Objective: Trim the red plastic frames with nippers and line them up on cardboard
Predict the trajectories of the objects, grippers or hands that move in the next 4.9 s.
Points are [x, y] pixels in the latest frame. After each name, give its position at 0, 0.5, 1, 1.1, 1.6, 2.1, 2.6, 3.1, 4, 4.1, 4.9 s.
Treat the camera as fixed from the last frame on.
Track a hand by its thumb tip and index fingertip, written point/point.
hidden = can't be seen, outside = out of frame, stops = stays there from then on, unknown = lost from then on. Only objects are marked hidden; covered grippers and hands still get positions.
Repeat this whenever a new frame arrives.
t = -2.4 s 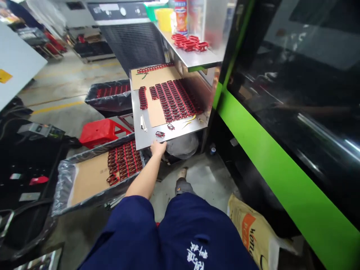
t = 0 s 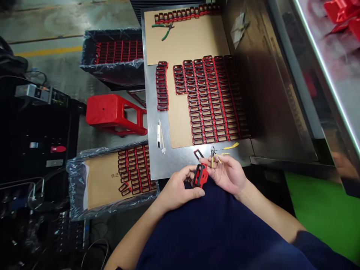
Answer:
small yellow-handled nippers: [213, 157] [214, 160] [211, 185] [211, 185] [210, 187] [210, 187] [209, 187] [206, 190] [223, 174] [219, 176] [215, 177]
red and black plastic frame: [200, 176] [201, 181] [199, 180] [199, 180] [197, 180] [196, 181] [196, 181] [195, 182] [171, 131] [165, 123] [164, 114]
left hand: [206, 193]/[203, 169] [204, 198]/[205, 165] [206, 199]/[202, 164] [206, 200]/[200, 165] [205, 201]/[198, 165] [205, 201]/[197, 166] [204, 203]/[196, 168] [204, 203]/[195, 169] [178, 137]/[169, 130] [171, 125]/[163, 122] [204, 161]/[198, 150]
right hand: [215, 157]/[211, 159] [216, 160]/[209, 162] [211, 195]/[213, 191] [209, 196]/[211, 193] [208, 196]/[210, 193] [208, 196]/[209, 194] [207, 195]/[208, 196] [208, 196]/[209, 200] [225, 178]/[224, 178] [221, 180]/[220, 181] [218, 182]/[219, 183]

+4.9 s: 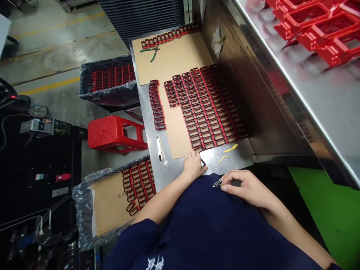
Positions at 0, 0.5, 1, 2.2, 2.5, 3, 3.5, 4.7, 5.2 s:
small yellow-handled nippers: [218, 183] [216, 180] [216, 192] [215, 193] [216, 194] [213, 197] [217, 185] [206, 189] [204, 189]
red and black plastic frame: [202, 163] [192, 167] [201, 192] [203, 189] [204, 190] [203, 190] [186, 187] [161, 132] [161, 132]
left hand: [207, 168]/[200, 157] [195, 173]/[192, 161] [215, 213]/[202, 174] [213, 211]/[201, 172] [213, 211]/[201, 173] [213, 212]/[200, 174] [188, 205]/[182, 173] [163, 142]/[154, 141] [159, 148]/[156, 150]
right hand: [221, 187]/[223, 188] [218, 183]/[219, 184] [214, 202]/[215, 201] [215, 202]/[212, 203] [215, 202]/[211, 204] [216, 202]/[215, 206] [221, 186]/[222, 185] [208, 191]/[207, 193] [206, 190]/[206, 192]

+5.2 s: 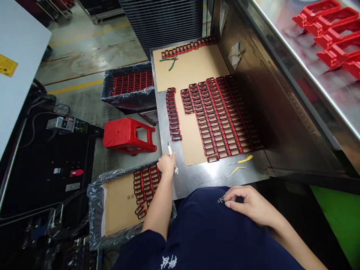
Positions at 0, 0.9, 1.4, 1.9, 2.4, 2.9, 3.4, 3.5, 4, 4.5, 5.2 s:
small yellow-handled nippers: [222, 200] [230, 196] [223, 195] [227, 198] [217, 211] [230, 201] [236, 209] [235, 210] [234, 208] [232, 208] [230, 212]
red and black plastic frame: [190, 111] [191, 111] [210, 188] [218, 199] [215, 192] [221, 199] [223, 204] [223, 204] [221, 202] stops
left hand: [173, 153]/[169, 155] [192, 116]/[193, 117] [216, 194]/[212, 175] [225, 218]/[221, 185] [213, 178]/[215, 197] [222, 212]/[223, 184] [229, 222]/[224, 191] [228, 221]/[223, 190] [228, 218]/[222, 188] [227, 218]/[222, 189] [226, 217]/[219, 189]
right hand: [225, 202]/[224, 204] [232, 199]/[232, 203] [226, 201]/[227, 200] [233, 200]/[231, 198] [222, 219]/[222, 216] [240, 203]/[235, 201] [233, 218]/[234, 218] [232, 219]/[234, 217] [231, 217]/[231, 215] [231, 217]/[229, 216] [232, 218]/[235, 223]

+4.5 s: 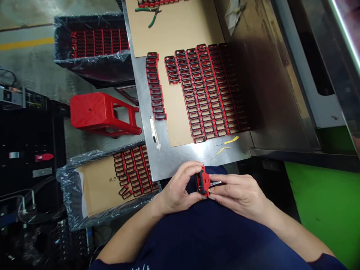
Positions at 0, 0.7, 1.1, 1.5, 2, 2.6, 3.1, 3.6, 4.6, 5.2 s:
small yellow-handled nippers: [214, 186] [212, 190] [216, 168] [217, 185] [210, 182] [224, 184] [216, 178] [219, 173] [198, 183] [210, 180]
red and black plastic frame: [203, 181] [201, 180] [185, 172] [179, 171] [162, 123] hidden hidden [161, 124] stops
red and black plastic frame: [174, 80] [174, 80] [174, 80] [174, 80] [174, 80] [174, 80] [173, 78] [188, 145] [192, 166] [197, 175]
left hand: [208, 196]/[205, 169] [207, 195]/[202, 169] [193, 190]/[183, 162] [186, 187]/[176, 160] [170, 125]/[158, 123] [172, 82]/[173, 79] [180, 94]/[179, 84] [186, 141]/[187, 128] [198, 176]/[192, 153] [204, 193]/[198, 158]
right hand: [213, 195]/[211, 194] [213, 196]/[215, 200] [216, 172]/[219, 174] [219, 187]/[218, 190] [213, 185]/[211, 186] [229, 187]/[227, 191] [219, 182]/[219, 185] [223, 176]/[222, 178] [202, 188]/[205, 187] [207, 188]/[208, 187]

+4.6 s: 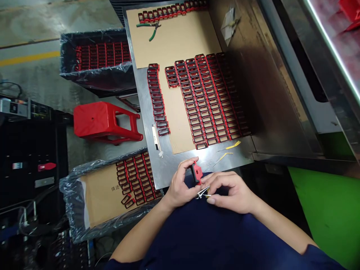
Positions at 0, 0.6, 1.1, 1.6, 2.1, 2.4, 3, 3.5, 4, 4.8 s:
small yellow-handled nippers: [204, 193] [215, 189] [214, 190] [214, 190] [213, 194] [213, 196] [216, 190] [216, 179] [214, 180] [219, 177]
red and black plastic frame: [196, 174] [201, 184] [201, 186] [202, 186] [203, 187] [203, 188] [187, 183] [167, 142] [165, 139] [163, 136]
left hand: [203, 184]/[196, 161] [209, 202]/[202, 168] [210, 206]/[202, 169] [209, 208]/[203, 171] [209, 207]/[204, 172] [209, 207]/[203, 173] [195, 200]/[181, 173] [173, 142]/[162, 140] [171, 137]/[156, 132] [173, 92]/[171, 84]
right hand: [208, 198]/[210, 197] [213, 197]/[213, 196] [212, 199]/[211, 197] [214, 200]/[211, 197] [214, 200]/[212, 201] [216, 200]/[221, 207] [220, 191]/[220, 192] [220, 181]/[218, 183] [217, 182]/[216, 183] [220, 179]/[221, 184]

